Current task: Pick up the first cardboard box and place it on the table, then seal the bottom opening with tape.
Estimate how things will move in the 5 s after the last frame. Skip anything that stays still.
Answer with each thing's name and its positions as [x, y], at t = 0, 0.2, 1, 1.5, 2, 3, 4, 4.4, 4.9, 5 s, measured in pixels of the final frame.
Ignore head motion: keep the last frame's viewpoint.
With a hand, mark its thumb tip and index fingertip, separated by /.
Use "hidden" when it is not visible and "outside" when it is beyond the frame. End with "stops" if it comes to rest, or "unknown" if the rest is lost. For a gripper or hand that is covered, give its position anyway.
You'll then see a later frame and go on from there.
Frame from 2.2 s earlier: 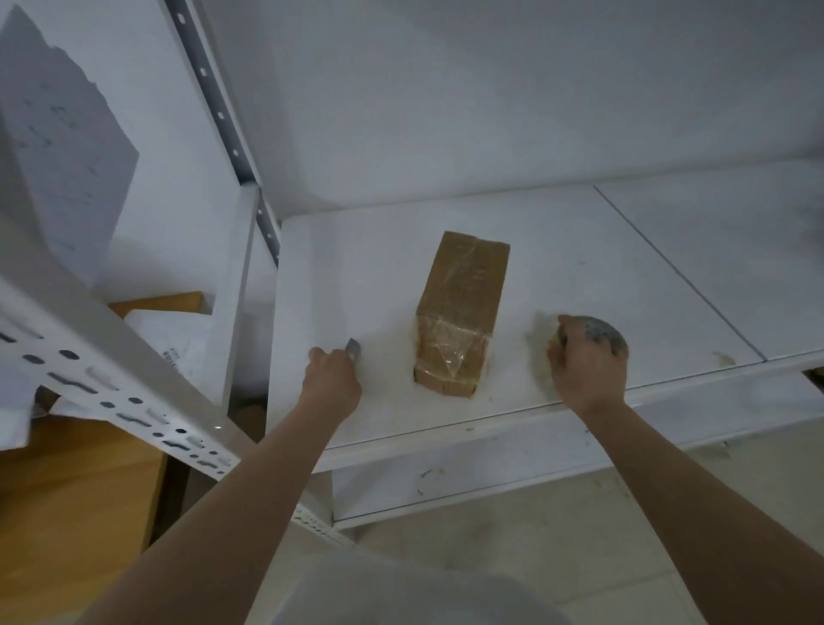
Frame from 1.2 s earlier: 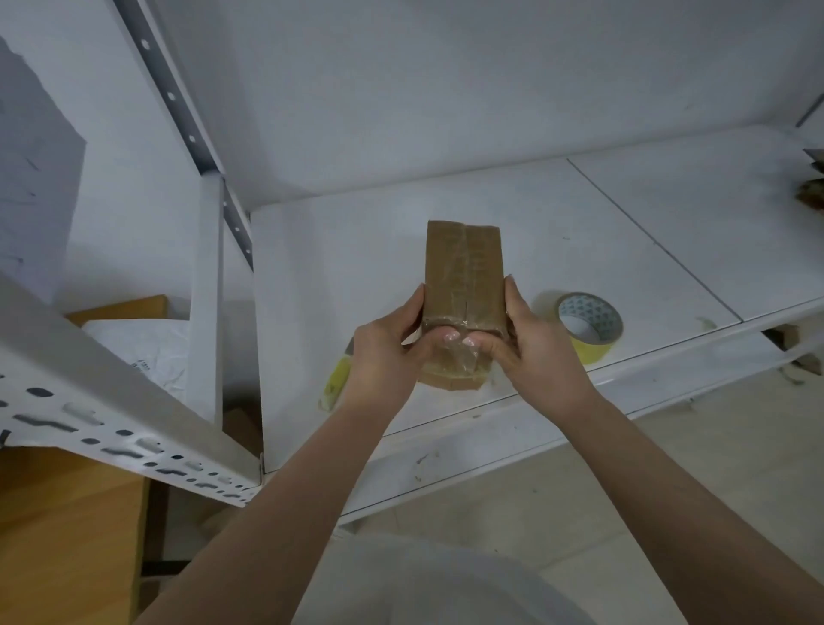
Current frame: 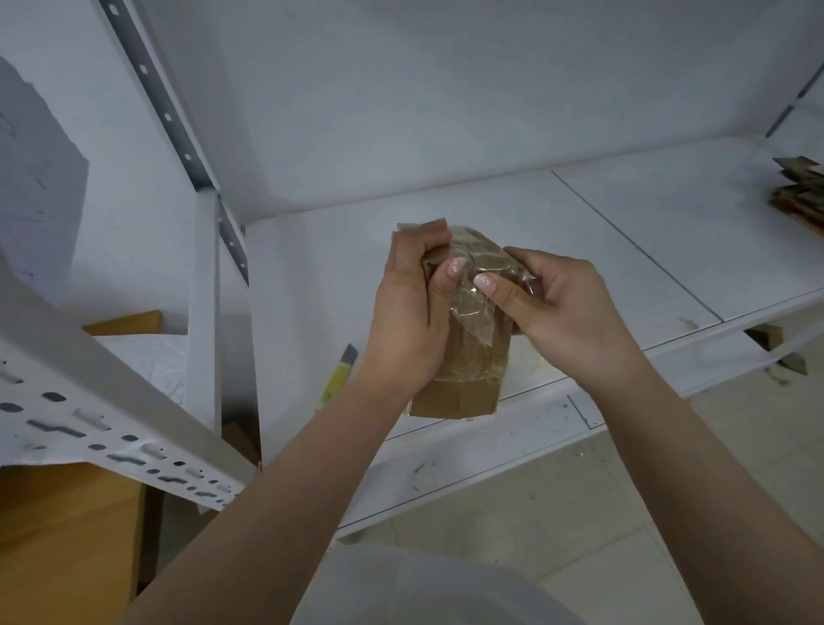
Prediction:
narrow cardboard box with 7108 label: [463, 322] [461, 308] [477, 323] [479, 323] [480, 309] [474, 254] [458, 277] [469, 266] [473, 241] [473, 239]
left hand: [451, 254]/[449, 237] [446, 243]/[440, 225] [449, 236]/[449, 220] [467, 245]/[460, 225] [485, 245]/[476, 226] [396, 201]/[396, 193] [385, 221]/[357, 197] [435, 202]/[463, 203] [487, 249]/[445, 191] [482, 245]/[438, 185]
right hand: [480, 274]/[471, 274] [487, 261]/[481, 283] [568, 248]/[502, 232] [527, 254]/[524, 223] [536, 249]/[521, 214] [525, 241]/[547, 241] [529, 238]/[519, 224] [482, 266]/[510, 225] [508, 230]/[521, 229] [508, 232]/[522, 227]

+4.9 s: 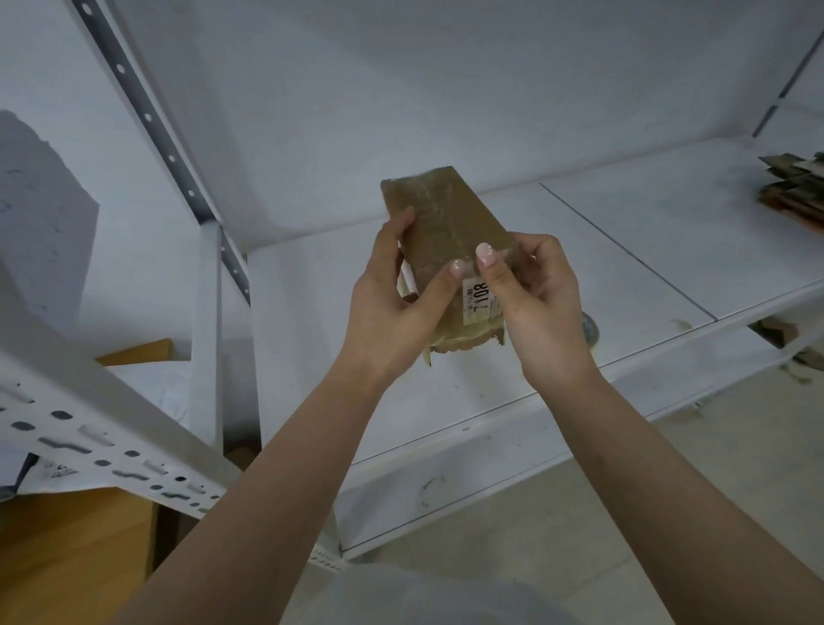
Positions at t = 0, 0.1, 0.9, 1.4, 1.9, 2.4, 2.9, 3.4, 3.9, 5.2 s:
narrow cardboard box with 7108 label: [451, 255] [451, 254] [468, 275] [466, 302] [462, 315] [454, 307] [461, 294] [467, 311] [461, 312] [454, 272]
left hand: [458, 262]/[418, 211] [453, 259]/[411, 206] [435, 222]/[425, 188] [413, 206]/[435, 184] [441, 217]/[439, 219] [418, 226]/[413, 218] [406, 196]/[417, 197] [430, 223]/[435, 217] [455, 235]/[433, 219] [401, 243]/[377, 267]
right hand: [474, 244]/[491, 242] [475, 246]/[492, 240] [500, 218]/[507, 230] [495, 211]/[495, 232] [484, 221]/[495, 237] [507, 223]/[480, 226] [585, 195]/[518, 189] [519, 218]/[501, 214] [501, 230]/[494, 204] [500, 261]/[512, 264]

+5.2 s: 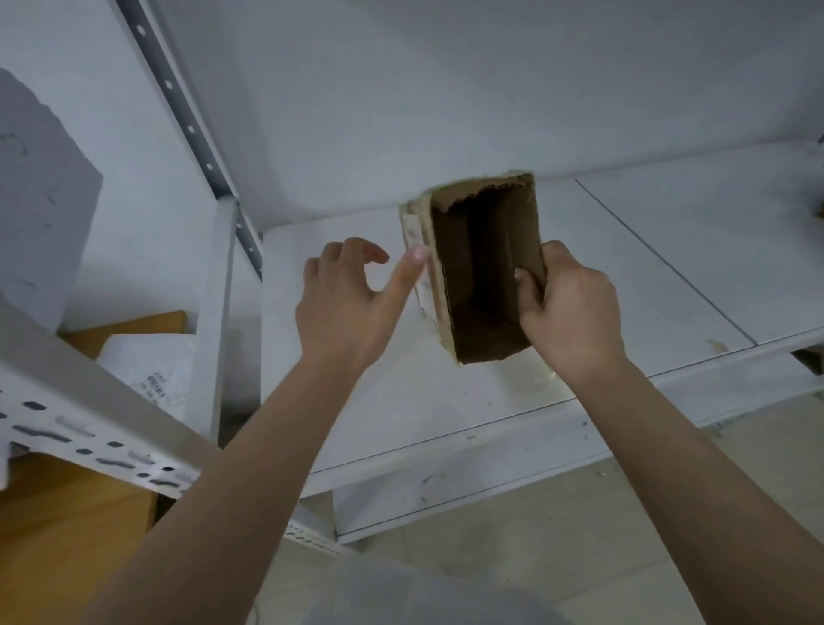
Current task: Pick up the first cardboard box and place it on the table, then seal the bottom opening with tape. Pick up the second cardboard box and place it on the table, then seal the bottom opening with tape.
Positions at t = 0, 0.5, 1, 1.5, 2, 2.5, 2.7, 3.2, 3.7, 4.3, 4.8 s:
narrow cardboard box with 7108 label: [474, 268] [416, 250] [343, 215] [330, 208] [341, 210] stops
left hand: [416, 240]/[390, 262] [375, 248]/[365, 270] [307, 196]/[307, 218] [287, 171]/[279, 201] [471, 204]/[458, 193] outside outside outside outside outside outside
right hand: [524, 266]/[537, 270] [460, 264]/[470, 257] [369, 186]/[373, 195] [358, 170]/[376, 194] [504, 209]/[515, 213] outside outside outside outside outside outside

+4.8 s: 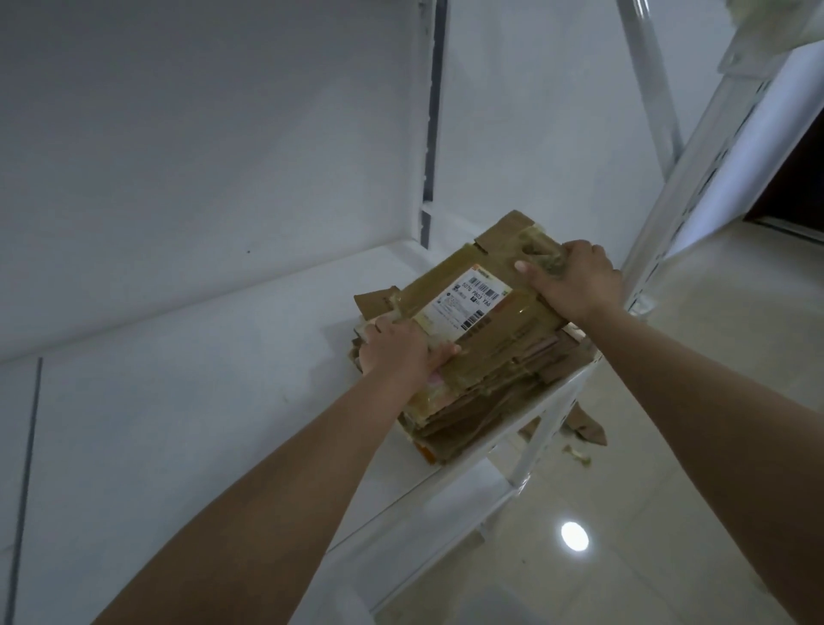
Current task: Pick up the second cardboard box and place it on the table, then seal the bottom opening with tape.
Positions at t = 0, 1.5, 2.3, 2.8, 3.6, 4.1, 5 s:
cardboard box with white and orange label: [474, 296] outside outside hidden hidden hidden hidden
left hand: [455, 345]/[397, 326] outside unknown
right hand: [516, 261]/[564, 255] outside outside unknown

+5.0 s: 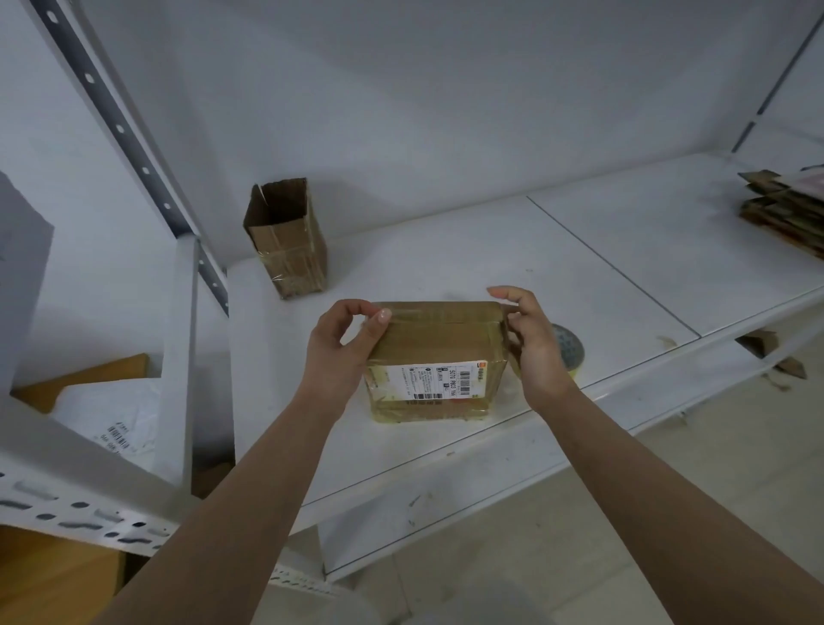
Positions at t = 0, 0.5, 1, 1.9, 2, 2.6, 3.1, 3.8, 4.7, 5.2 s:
yellowish roll of packing tape: [561, 352] [546, 356] [547, 283] [435, 306] [433, 303] [483, 310] [479, 314] [479, 313] [469, 305] [526, 317]
left hand: [390, 309]/[381, 318] [392, 313]/[379, 318] [388, 315]/[383, 315] [362, 269]/[395, 272] [357, 275]/[391, 274] [322, 309]/[350, 308] [358, 335]/[383, 344] [364, 359]/[383, 344] [476, 378]/[432, 281] [467, 389]/[433, 280]
right hand: [510, 315]/[487, 295] [540, 393]/[534, 367] [532, 282]/[532, 284] [397, 274]/[405, 299] [395, 271]/[414, 303] [422, 264]/[455, 289] [420, 266]/[448, 286] [419, 265]/[450, 285] [442, 244]/[455, 286] [470, 266]/[518, 290]

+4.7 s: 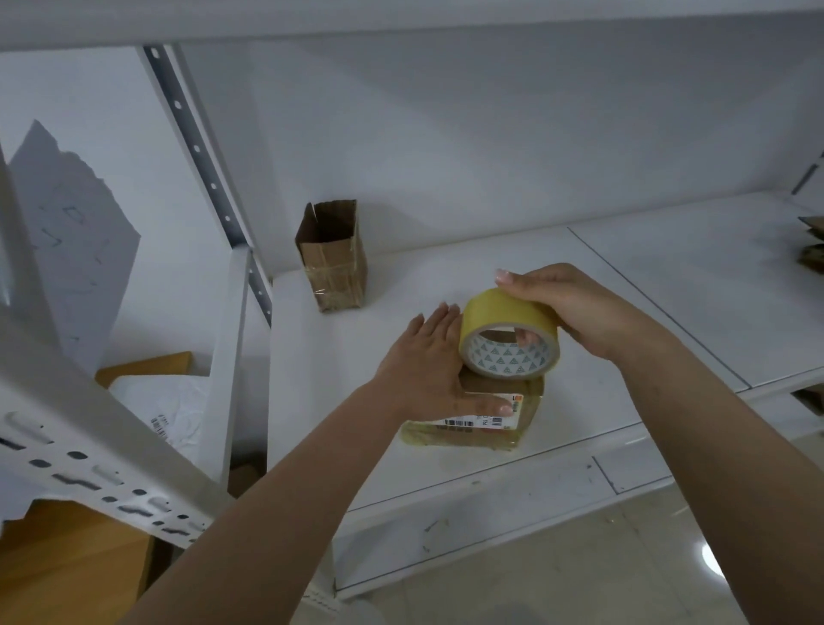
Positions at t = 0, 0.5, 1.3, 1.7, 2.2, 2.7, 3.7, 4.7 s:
cardboard box with white and orange label: [474, 397] [476, 388] [472, 382] [453, 376] stops
yellowish roll of packing tape: [509, 335] [566, 351] [573, 405] [566, 410] [556, 395] [556, 396] [562, 407] [603, 441]
yellow utility knife: [345, 432] [345, 432] [345, 432] [345, 432] [345, 432] [341, 403] [526, 330] [553, 368]
left hand: [510, 408]/[471, 307] [499, 418]/[472, 307] [481, 401]/[474, 303] [524, 422]/[516, 329] [348, 374]/[331, 373] [333, 402]/[334, 404] [528, 318]/[526, 353] [555, 359]/[535, 389]
right hand: [488, 275]/[495, 316] [512, 297]/[559, 325] [532, 353]/[551, 387] [525, 360]/[548, 390] [511, 334]/[535, 374] [511, 336]/[537, 376] [550, 368]/[540, 371] [574, 392]/[573, 393]

